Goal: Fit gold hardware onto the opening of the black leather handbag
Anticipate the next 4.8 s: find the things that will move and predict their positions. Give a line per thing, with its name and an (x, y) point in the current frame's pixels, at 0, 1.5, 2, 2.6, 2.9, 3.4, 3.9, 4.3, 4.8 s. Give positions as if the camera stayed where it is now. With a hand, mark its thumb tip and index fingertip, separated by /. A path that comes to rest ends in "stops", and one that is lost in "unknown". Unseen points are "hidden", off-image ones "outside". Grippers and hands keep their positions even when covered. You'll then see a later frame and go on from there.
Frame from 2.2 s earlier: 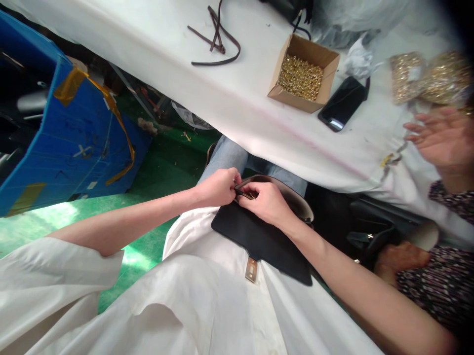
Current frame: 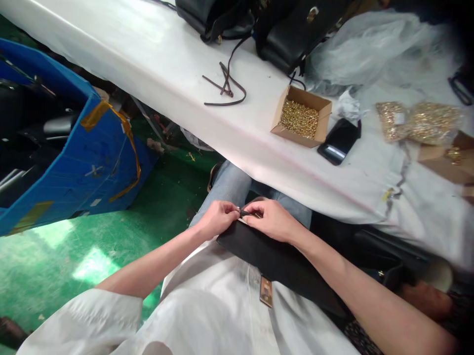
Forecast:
black leather handbag with gold clasp: (274, 258) (267, 249) (267, 252) (275, 248) (272, 251) (268, 250) (271, 250) (271, 252) (271, 259)
left hand: (240, 215)/(242, 218) (237, 208)/(238, 215) (239, 209)/(234, 214) (252, 208)/(239, 216) (242, 214)/(238, 221) (240, 211)/(237, 220) (248, 211)/(237, 223) (244, 213)/(237, 224) (245, 216)/(231, 224)
right hand: (245, 217)/(242, 218) (238, 206)/(238, 211) (238, 207)/(238, 212) (244, 206)/(242, 211) (241, 211)/(245, 215) (242, 208)/(241, 214) (240, 209)/(240, 215) (246, 206)/(245, 217) (245, 216)/(245, 223)

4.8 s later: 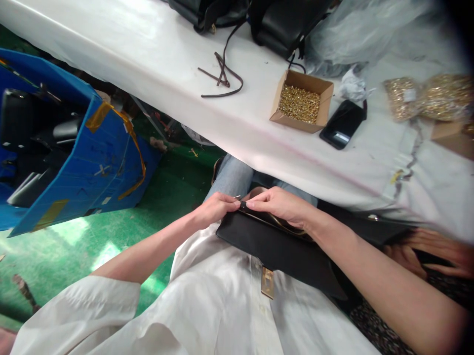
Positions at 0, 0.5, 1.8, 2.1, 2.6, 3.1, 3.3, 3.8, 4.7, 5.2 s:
black leather handbag with gold clasp: (273, 244) (273, 246) (277, 250) stops
left hand: (245, 205)/(232, 213) (247, 207)/(233, 214) (245, 210)/(237, 216) (245, 211)/(237, 216) (243, 211)/(238, 216) (244, 213)/(240, 218) (244, 214)/(238, 218) (245, 209)/(245, 215) (245, 208)/(249, 214) (242, 209)/(249, 215)
right hand: (245, 205)/(247, 212) (245, 205)/(248, 213) (249, 212)/(246, 212) (249, 213)/(246, 213) (250, 214)/(246, 213) (252, 214)/(249, 214) (252, 213)/(248, 212) (251, 210)/(249, 210) (252, 214)/(256, 212) (252, 213)/(256, 213)

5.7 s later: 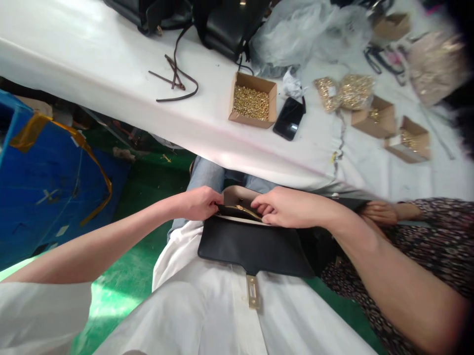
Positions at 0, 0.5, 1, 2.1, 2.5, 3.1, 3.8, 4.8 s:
black leather handbag with gold clasp: (253, 240) (260, 214) (254, 210) (260, 206) (263, 205) (264, 217) (259, 234) (253, 234)
left hand: (215, 209)/(219, 214) (221, 204)/(226, 209) (215, 202)/(221, 203) (222, 203)/(229, 204) (221, 205)/(225, 204) (228, 204)/(234, 207) (228, 200)/(232, 207) (226, 201)/(230, 206)
right hand: (267, 220)/(252, 215) (289, 216)/(263, 210) (281, 213)/(261, 204) (273, 96)/(267, 102) (278, 86)/(272, 93) (286, 106)/(285, 105) (238, 199)/(238, 208) (238, 199)/(235, 205)

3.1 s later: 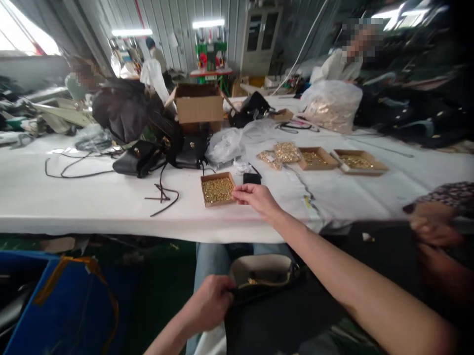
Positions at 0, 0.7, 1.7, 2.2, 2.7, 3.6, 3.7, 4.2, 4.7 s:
black leather handbag with gold clasp: (270, 306) (273, 337) (270, 340) (269, 342) (268, 346) outside outside outside outside
right hand: (234, 196)/(235, 193) (235, 290)/(240, 302) (237, 289)/(236, 298) (235, 296)/(235, 302) (234, 298)/(234, 303) (235, 302)/(234, 297) (235, 302)/(234, 298) (236, 302)/(234, 299) (239, 303)/(236, 297)

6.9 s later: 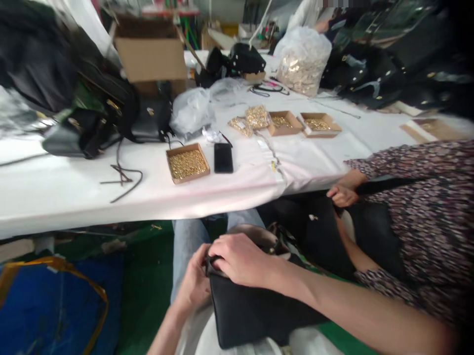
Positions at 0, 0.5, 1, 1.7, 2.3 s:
black leather handbag with gold clasp: (256, 298) (254, 295) (252, 291) (257, 285) (251, 290)

